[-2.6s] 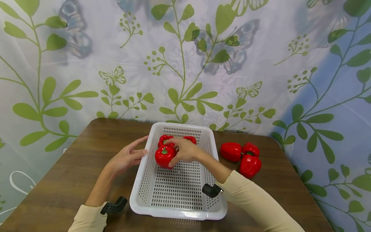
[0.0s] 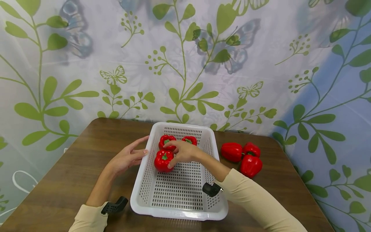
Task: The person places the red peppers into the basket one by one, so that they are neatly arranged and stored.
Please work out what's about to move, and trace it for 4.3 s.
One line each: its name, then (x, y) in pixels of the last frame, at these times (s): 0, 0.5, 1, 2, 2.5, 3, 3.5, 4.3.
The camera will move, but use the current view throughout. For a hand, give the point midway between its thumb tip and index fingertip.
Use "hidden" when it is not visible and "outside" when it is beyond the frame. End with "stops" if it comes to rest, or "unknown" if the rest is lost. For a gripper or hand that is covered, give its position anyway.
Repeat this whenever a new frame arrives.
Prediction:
red bell pepper: (251, 166) (251, 166) (251, 166) (251, 166) (251, 166) (250, 169) (253, 171) (255, 172)
right hand: (168, 158) (178, 151) (202, 142) (249, 148) (256, 156) (254, 161) stops

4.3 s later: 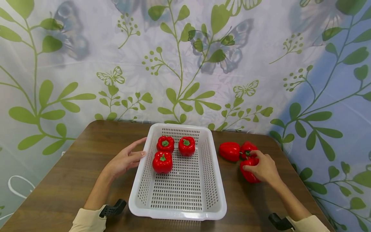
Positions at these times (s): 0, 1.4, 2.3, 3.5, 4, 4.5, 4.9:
red bell pepper: (251, 169) (248, 157) (224, 141) (201, 145) (194, 154) (190, 156) (188, 156)
right hand: (251, 161) (247, 153) (229, 137) (205, 144) (198, 153) (194, 156) (193, 155)

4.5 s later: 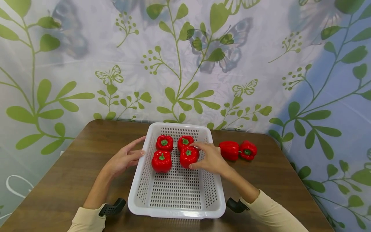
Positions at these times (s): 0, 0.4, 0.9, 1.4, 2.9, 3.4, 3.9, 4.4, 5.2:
right hand: (193, 156) (191, 156) (190, 159) (190, 159) (193, 151) (208, 142) (232, 138) (245, 138) (246, 146)

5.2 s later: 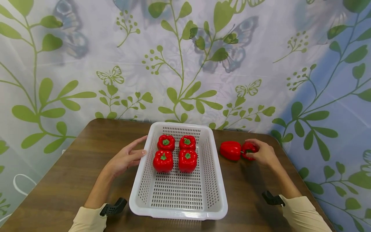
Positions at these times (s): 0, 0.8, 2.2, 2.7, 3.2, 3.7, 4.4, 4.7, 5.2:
red bell pepper: (250, 150) (251, 154) (254, 154) (255, 155) (256, 150) (251, 143) (236, 139) (227, 139) (210, 143)
right hand: (249, 148) (252, 154) (257, 153) (257, 153) (258, 147) (254, 139) (240, 134) (231, 134) (214, 139)

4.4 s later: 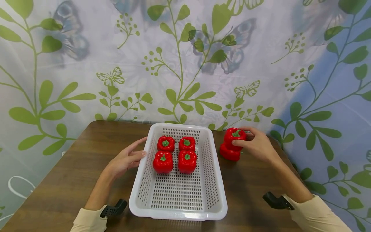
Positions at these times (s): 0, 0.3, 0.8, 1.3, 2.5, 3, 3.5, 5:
red bell pepper: (235, 139) (226, 139) (210, 143) (191, 150) (164, 176) (160, 180) (158, 185) (160, 188)
right hand: (239, 134) (230, 134) (213, 139) (194, 147) (164, 177) (160, 179) (158, 186) (161, 188)

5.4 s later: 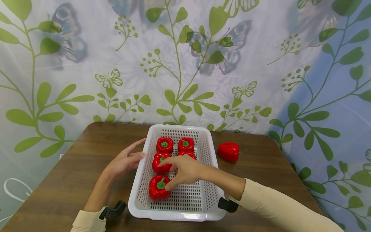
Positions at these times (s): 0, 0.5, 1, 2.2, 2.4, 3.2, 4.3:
right hand: (165, 179) (184, 163) (209, 147) (238, 141) (238, 144) (237, 149) (238, 146)

